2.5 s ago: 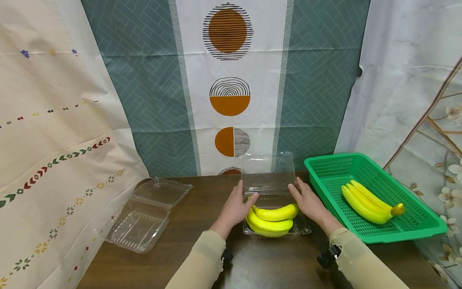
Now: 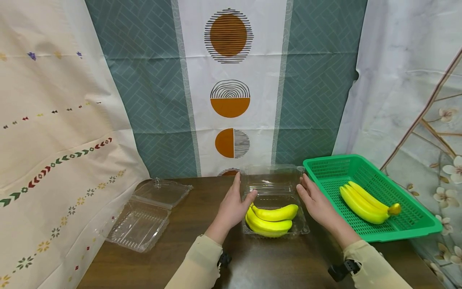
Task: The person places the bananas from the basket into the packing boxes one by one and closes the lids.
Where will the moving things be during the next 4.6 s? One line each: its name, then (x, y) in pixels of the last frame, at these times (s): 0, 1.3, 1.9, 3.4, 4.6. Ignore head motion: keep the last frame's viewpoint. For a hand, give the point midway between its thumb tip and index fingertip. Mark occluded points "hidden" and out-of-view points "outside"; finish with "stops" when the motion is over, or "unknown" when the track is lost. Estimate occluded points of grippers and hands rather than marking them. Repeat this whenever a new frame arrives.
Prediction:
left hand: (246, 182) (245, 191) (245, 197) (246, 205) (247, 214)
right hand: (299, 180) (303, 190) (304, 194) (305, 207) (302, 214)

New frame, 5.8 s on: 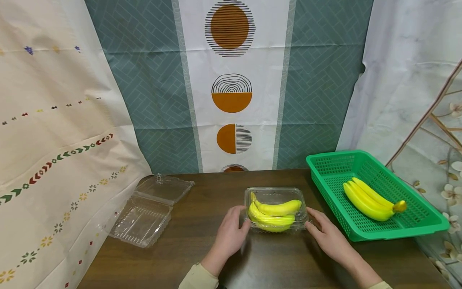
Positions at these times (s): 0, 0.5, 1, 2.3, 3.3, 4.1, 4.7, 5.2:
left hand: (246, 215) (245, 215) (243, 216) (243, 228) (243, 228) (243, 226) (243, 213) (248, 214)
right hand: (303, 215) (303, 214) (305, 219) (305, 221) (304, 224) (306, 223) (308, 216) (303, 219)

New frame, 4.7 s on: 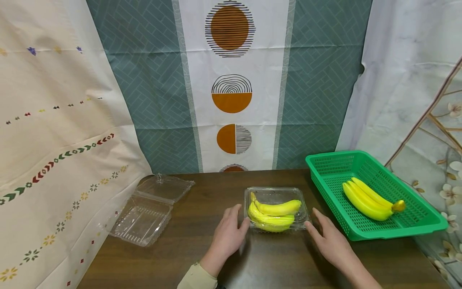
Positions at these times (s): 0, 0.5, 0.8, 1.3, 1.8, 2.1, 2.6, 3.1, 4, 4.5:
clear plastic clamshell box: (275, 210) (275, 209) (275, 209) (275, 209) (276, 209) (275, 209) (275, 208) (276, 206) (276, 202) (276, 198)
yellow banana bunch: (274, 215) (274, 215) (274, 215) (274, 215) (274, 216) (274, 215) (274, 214) (276, 213) (276, 207) (276, 203)
left hand: (243, 213) (248, 214) (251, 216) (254, 222) (257, 227) (257, 227) unknown
right hand: (308, 215) (302, 218) (299, 221) (296, 226) (296, 229) (296, 229) (296, 228) (296, 225) (296, 218) (296, 213)

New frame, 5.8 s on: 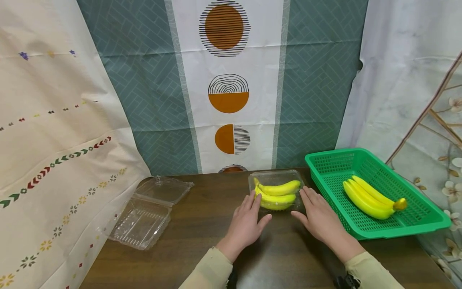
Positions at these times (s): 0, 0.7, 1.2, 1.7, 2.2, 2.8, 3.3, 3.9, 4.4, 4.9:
clear plastic clamshell box: (276, 190) (276, 186) (277, 184) (278, 181) (278, 179) stops
yellow banana bunch: (276, 195) (277, 191) (277, 188) (278, 185) (278, 183) stops
right hand: (296, 203) (295, 197) (295, 193) (296, 189) (295, 187) (295, 184) stops

